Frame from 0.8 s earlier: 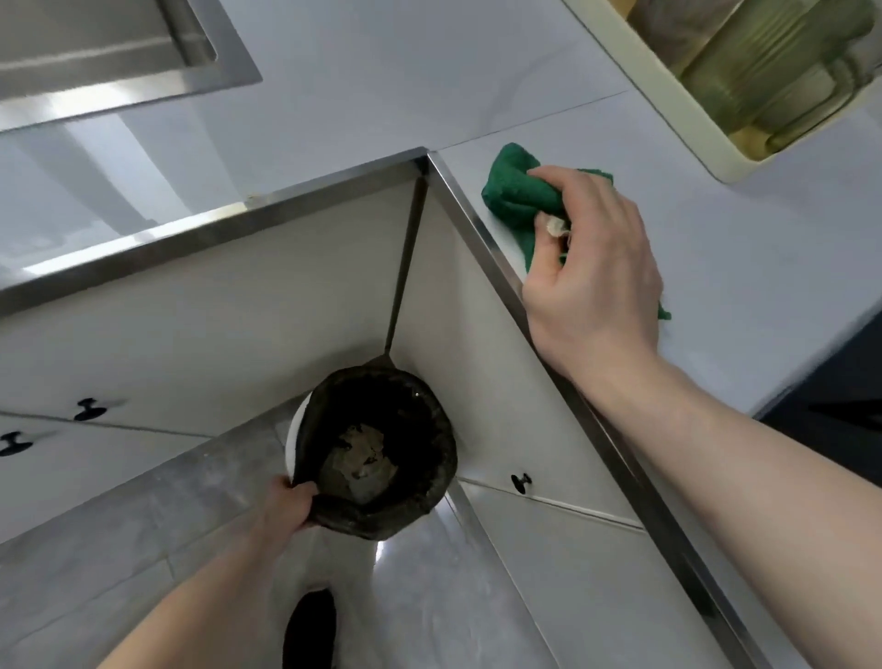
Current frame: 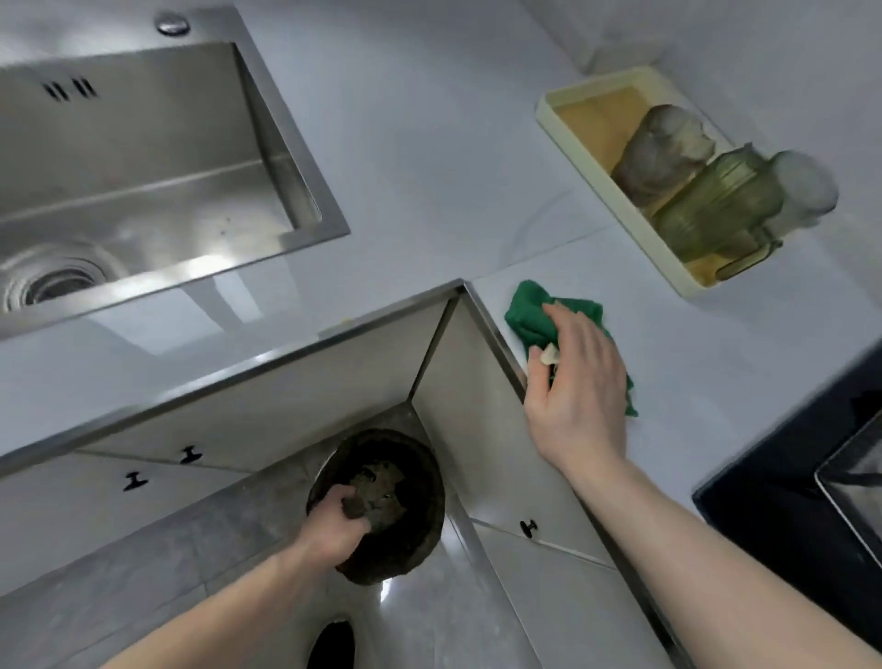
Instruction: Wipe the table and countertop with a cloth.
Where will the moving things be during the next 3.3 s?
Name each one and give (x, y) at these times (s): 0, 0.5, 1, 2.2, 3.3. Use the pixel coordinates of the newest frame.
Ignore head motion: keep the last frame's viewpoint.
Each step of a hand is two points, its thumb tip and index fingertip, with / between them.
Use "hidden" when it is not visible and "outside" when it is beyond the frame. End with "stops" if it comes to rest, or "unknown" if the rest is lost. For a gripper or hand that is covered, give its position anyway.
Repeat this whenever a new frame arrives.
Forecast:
green cloth: (546, 320) (563, 341) (463, 358) hidden hidden
left hand: (367, 527)/(352, 492) (377, 470)/(393, 439) outside unknown
right hand: (542, 352)/(553, 309) (529, 385)/(568, 322) (495, 388)/(472, 338) unknown

